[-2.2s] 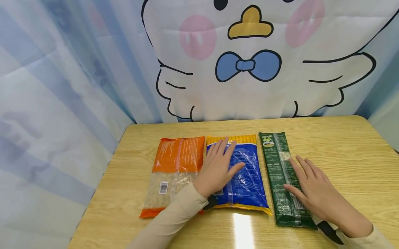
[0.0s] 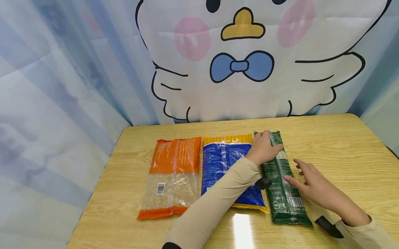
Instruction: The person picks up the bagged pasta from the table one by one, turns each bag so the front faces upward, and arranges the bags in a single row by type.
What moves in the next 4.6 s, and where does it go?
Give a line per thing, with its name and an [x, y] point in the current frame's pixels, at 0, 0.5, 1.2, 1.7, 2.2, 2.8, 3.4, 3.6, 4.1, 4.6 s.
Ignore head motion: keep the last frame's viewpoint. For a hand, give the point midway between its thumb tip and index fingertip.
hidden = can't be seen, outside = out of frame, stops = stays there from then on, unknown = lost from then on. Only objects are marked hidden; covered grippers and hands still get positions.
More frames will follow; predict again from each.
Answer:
long green spaghetti bag: [279, 176] [279, 176] [282, 175] [283, 177] [283, 177] [283, 177] [286, 175] [288, 176] stops
left hand: [277, 137] [273, 140] [275, 145] [275, 145] [274, 145] [273, 145] [275, 145] [278, 145] [286, 144] [284, 144]

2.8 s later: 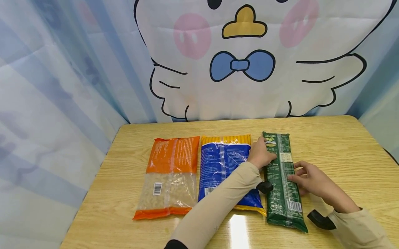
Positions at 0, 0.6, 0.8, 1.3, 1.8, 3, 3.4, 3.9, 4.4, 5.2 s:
long green spaghetti bag: [281, 178] [285, 177] [287, 177] [290, 177] [290, 178] [293, 179] [292, 178] [294, 173] [292, 171] [287, 168]
left hand: [272, 146] [274, 146] [277, 146] [285, 145] [283, 146] [284, 146] [282, 145] [284, 149] [289, 150] [284, 145]
right hand: [289, 170] [291, 165] [291, 164] [292, 164] [287, 166] [295, 167] [294, 164] [296, 162] [294, 162] [293, 159]

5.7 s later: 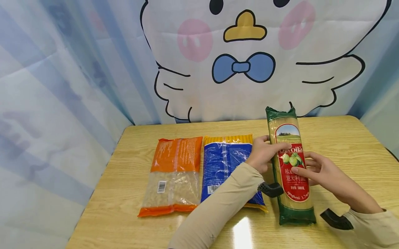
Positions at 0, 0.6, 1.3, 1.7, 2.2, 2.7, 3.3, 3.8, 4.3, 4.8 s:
long green spaghetti bag: [291, 165] [294, 162] [292, 158] [289, 159] [290, 162] [293, 168] [294, 171] [294, 173] [295, 175] [294, 176]
left hand: [284, 141] [284, 144] [282, 138] [279, 137] [275, 138] [277, 146] [277, 149] [280, 153] [283, 155] [281, 156]
right hand: [294, 161] [297, 157] [301, 156] [301, 164] [303, 167] [303, 170] [303, 174] [304, 176] [305, 179] [306, 175]

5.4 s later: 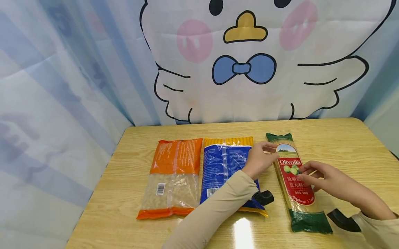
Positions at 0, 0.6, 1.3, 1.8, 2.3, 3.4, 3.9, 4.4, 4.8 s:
left hand: [277, 151] [254, 145] [228, 144] [216, 144] [212, 146] [213, 151] stops
right hand: [297, 173] [284, 168] [270, 171] [264, 171] [259, 174] [252, 177] [252, 181] [252, 178] [253, 172]

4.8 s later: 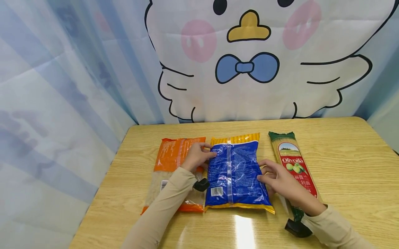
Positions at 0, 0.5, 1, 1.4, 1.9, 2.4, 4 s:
blue and yellow orecchiette bag: [236, 172] [240, 171] [244, 169] [248, 170] [251, 171] [245, 172] [245, 159]
left hand: [216, 150] [218, 150] [221, 151] [228, 152] [241, 138] [248, 136] [242, 130]
right hand: [256, 170] [259, 167] [259, 160] [258, 156] [253, 152] [245, 157] [260, 148]

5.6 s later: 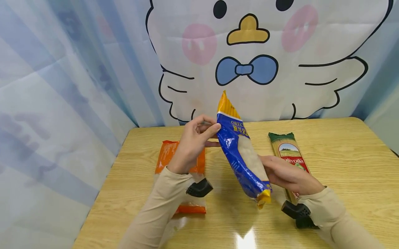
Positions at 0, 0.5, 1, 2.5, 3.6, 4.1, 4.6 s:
blue and yellow orecchiette bag: [243, 154] [235, 156] [232, 158] [241, 168] [243, 173] [244, 173] [246, 174]
left hand: [220, 126] [214, 128] [209, 129] [217, 147] [217, 150] [218, 150] [220, 153]
right hand: [249, 161] [253, 157] [256, 157] [263, 157] [269, 164] stops

